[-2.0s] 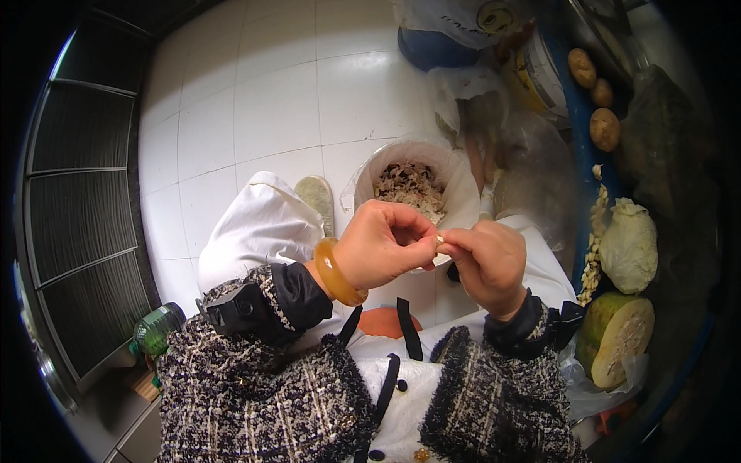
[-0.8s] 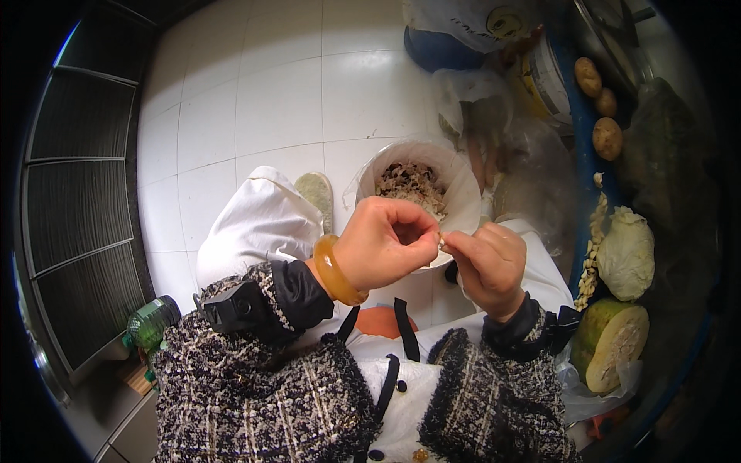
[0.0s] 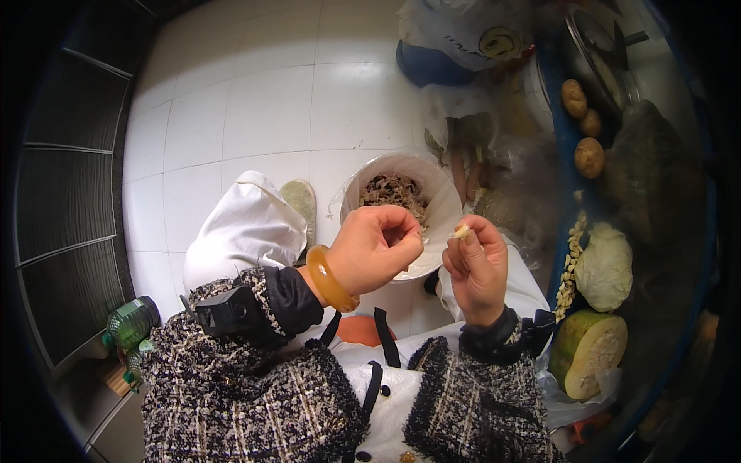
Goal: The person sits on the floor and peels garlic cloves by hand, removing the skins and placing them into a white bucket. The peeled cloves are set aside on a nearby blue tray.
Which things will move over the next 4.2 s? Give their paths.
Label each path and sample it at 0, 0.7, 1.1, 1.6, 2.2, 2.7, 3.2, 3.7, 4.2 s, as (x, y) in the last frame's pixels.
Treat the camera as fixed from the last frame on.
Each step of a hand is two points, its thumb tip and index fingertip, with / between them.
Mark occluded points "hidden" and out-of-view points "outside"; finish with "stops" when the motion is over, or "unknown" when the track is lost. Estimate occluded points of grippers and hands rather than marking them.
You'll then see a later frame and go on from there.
small garlic clove: (461, 231) (443, 242) (438, 239) (435, 242) (431, 239) (441, 241) stops
left hand: (420, 238)/(417, 246) (429, 246)/(431, 241) (424, 248)/(424, 240) (421, 244)/(423, 238) (420, 245)/(420, 239) (413, 228)/(407, 233) (422, 241)/(428, 231) (421, 235)/(416, 227) (423, 244)/(431, 234)
right hand: (469, 234)/(457, 226) (450, 243)/(442, 233) (437, 243)/(437, 230) (442, 243)/(437, 234) (435, 238)/(434, 238) (454, 221)/(440, 242) (450, 224)/(434, 245) (451, 225)/(437, 246) (449, 225)/(430, 244)

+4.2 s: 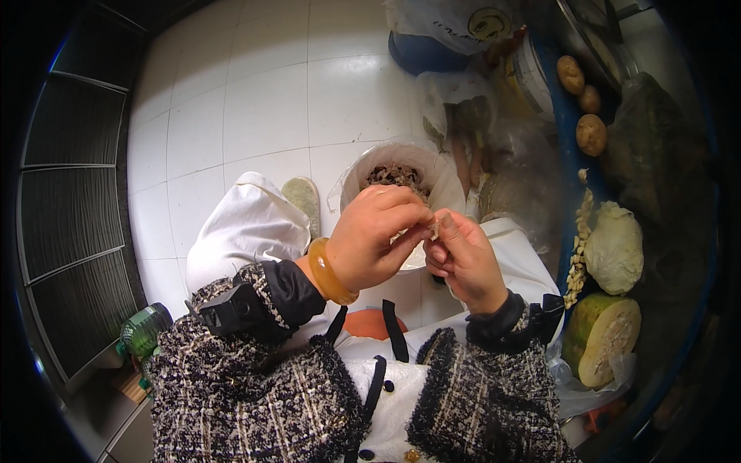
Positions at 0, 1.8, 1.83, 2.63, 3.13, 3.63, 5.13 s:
small garlic clove: (434, 229) (431, 203) (432, 204) (435, 196) (436, 191) (437, 187) hidden
left hand: (420, 232)/(427, 221) (402, 206)/(412, 203) (402, 208)/(413, 205) (422, 207)/(412, 208) (407, 198)/(413, 191) (406, 185)/(414, 173) (425, 214)/(427, 207)
right hand: (446, 211)/(428, 232) (432, 206)/(424, 217) (432, 206)/(425, 217) (445, 180)/(432, 194) (485, 170)/(428, 175) (494, 171)/(435, 171) (439, 215)/(428, 220)

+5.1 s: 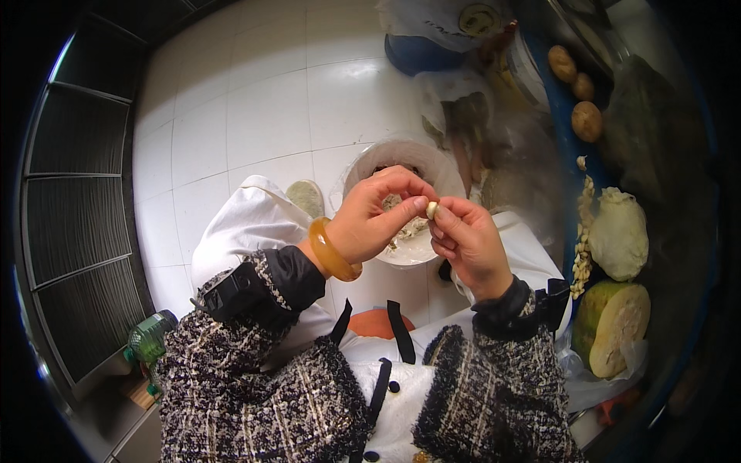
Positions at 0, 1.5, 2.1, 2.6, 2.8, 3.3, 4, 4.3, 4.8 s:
plump garlic clove: (432, 210) (440, 202) (440, 203) (439, 201) (436, 204) (437, 202) (437, 201) (447, 195) (452, 198)
left hand: (425, 206)/(426, 199) (436, 207)/(437, 213) (435, 209)/(435, 213) (434, 208)/(433, 209) (430, 211)/(430, 211) (426, 210)/(423, 207) (420, 212)/(418, 211) (422, 215)/(418, 215) (411, 202)/(415, 203)
right hand: (439, 207)/(428, 213) (446, 209)/(436, 199) (445, 209)/(435, 199) (442, 208)/(437, 198) (440, 211)/(435, 202) (442, 210)/(437, 202) (445, 204)/(431, 199) (452, 196)/(434, 196) (461, 196)/(440, 201)

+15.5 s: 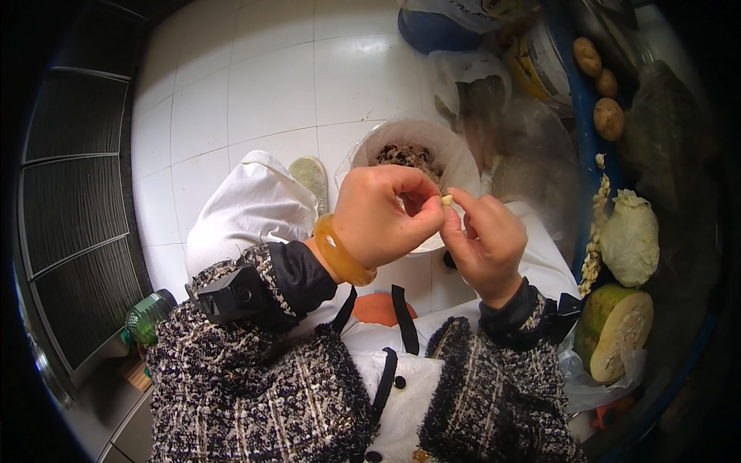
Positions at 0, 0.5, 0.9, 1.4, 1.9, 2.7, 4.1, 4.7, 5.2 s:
plump garlic clove: (447, 200) (451, 200) (449, 202) (454, 198) (476, 202) (461, 207) (461, 202) (483, 207) (466, 204)
left hand: (438, 201)/(432, 200) (439, 202)/(435, 197) (438, 204)/(433, 199) (438, 202)/(431, 199) (419, 186)/(414, 188) (441, 214)/(444, 205) (438, 206)/(433, 202) (417, 190)/(412, 192) (427, 193)/(417, 196)
right hand: (448, 213)/(456, 195) (450, 213)/(454, 196) (450, 213)/(456, 195) (453, 209)/(457, 192) (485, 207)/(459, 202) (463, 211)/(454, 201) (470, 205)/(451, 198) (491, 200)/(467, 203) (477, 198)/(451, 191)

